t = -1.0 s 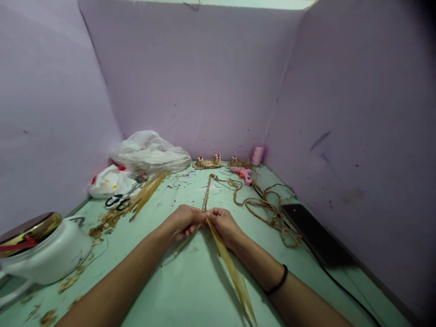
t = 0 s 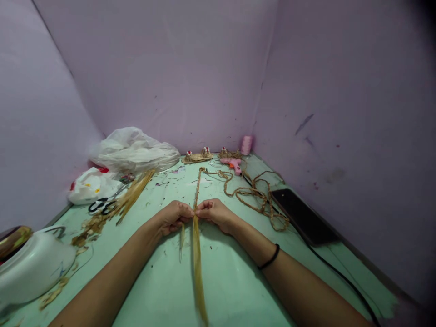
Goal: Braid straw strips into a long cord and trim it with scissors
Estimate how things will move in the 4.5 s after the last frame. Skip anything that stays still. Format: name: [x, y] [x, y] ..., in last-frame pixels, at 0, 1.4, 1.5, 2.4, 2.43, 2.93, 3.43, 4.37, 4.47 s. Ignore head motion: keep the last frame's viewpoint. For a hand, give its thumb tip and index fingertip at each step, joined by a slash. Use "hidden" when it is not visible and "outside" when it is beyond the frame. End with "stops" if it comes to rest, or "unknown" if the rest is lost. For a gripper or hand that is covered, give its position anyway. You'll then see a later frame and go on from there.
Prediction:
right hand: [197, 214]/[198, 215] [193, 217]/[192, 217] [194, 220]/[194, 220] [199, 224]/[197, 221] [199, 224]/[197, 221] [199, 224]/[199, 218] [196, 217]/[198, 219] [196, 220]/[199, 218] [197, 221]/[200, 219]

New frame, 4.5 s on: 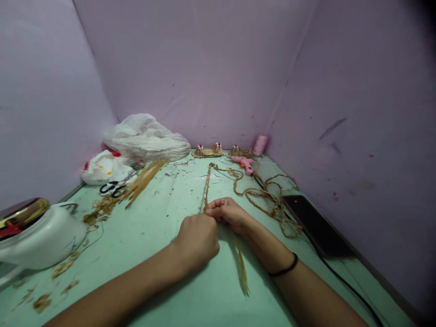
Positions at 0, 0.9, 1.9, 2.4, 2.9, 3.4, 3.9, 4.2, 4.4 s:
left hand: [217, 231]/[215, 233] [202, 215]/[201, 216] [194, 219]/[194, 220] [202, 219]/[201, 223] [207, 216]/[201, 219] [207, 216]/[203, 216] [209, 216]/[207, 218] [208, 216]/[208, 217] [208, 213]/[205, 215]
right hand: [207, 215]/[209, 213] [207, 214]/[209, 218] [207, 214]/[213, 220] [208, 217]/[214, 222] [209, 216]/[215, 219] [210, 220]/[213, 224] [213, 219]/[215, 225] [204, 230]/[202, 230] [201, 222]/[206, 226]

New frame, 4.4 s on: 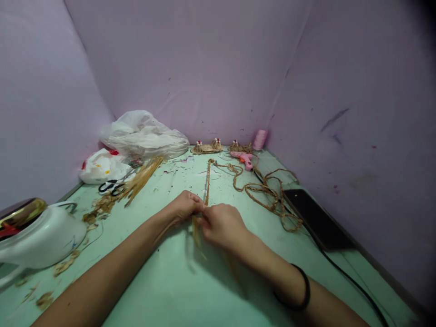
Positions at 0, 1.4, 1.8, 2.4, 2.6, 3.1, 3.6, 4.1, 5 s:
right hand: [200, 218]/[205, 223] [206, 212]/[207, 213] [207, 213]/[209, 215] [211, 212]/[210, 215] [214, 213]/[211, 217] [215, 217]/[213, 222] [216, 198]/[215, 207] [210, 216]/[211, 218] [207, 212]/[210, 216]

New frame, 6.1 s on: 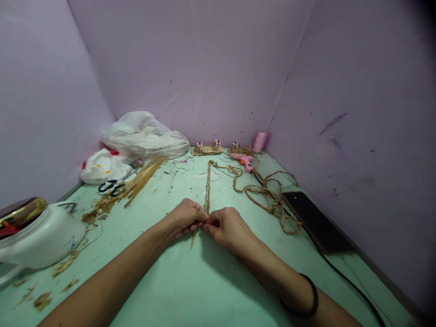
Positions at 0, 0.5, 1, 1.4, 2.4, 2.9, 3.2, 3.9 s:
left hand: [207, 220]/[206, 223] [208, 217]/[205, 219] [187, 206]/[186, 208] [132, 171]/[133, 171] [138, 170]/[140, 171] [128, 162]/[124, 157] [144, 173]/[137, 173] [143, 173]/[139, 175]
right hand: [209, 229]/[208, 234] [208, 218]/[210, 221] [209, 218]/[209, 221] [206, 219]/[211, 223] stops

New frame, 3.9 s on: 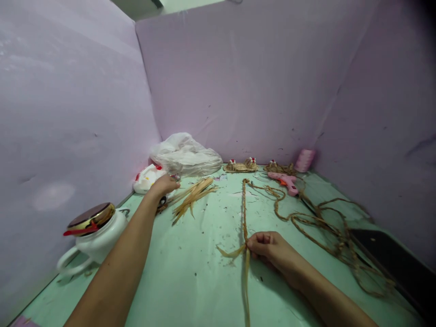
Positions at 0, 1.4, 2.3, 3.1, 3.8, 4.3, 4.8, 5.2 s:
single pale straw strip: hidden hidden [181, 187] [190, 169] [231, 249] [237, 252] [234, 259] [227, 282]
left hand: [182, 187]/[179, 189] [195, 191]/[196, 192] [182, 184]/[183, 180] [189, 155]/[191, 156] [249, 238]/[246, 239] [245, 242]/[243, 249] [250, 246]/[247, 252] [246, 246]/[246, 250]

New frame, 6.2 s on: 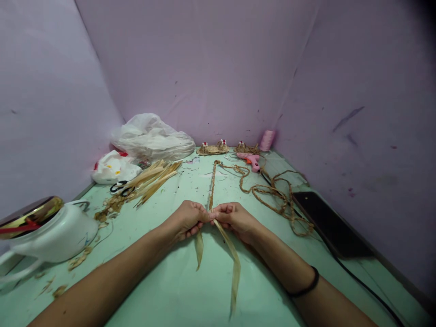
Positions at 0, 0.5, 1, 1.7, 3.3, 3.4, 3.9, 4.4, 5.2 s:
single pale straw strip: [233, 252] [239, 251] [247, 255] [240, 259] [236, 290] [239, 279] [235, 255] [230, 254] [224, 240]
left hand: [219, 216]/[209, 221] [214, 217]/[209, 222] [212, 219]/[209, 221] [213, 222]/[209, 226] [214, 225]/[211, 235] [213, 222]/[212, 230] stops
right hand: [210, 218]/[212, 222] [214, 220]/[213, 221] [217, 222]/[214, 219] [221, 223]/[221, 227] [212, 220]/[212, 234] [217, 221]/[214, 230] [234, 241]/[233, 257] [230, 262]/[239, 277] [234, 211]/[233, 214]

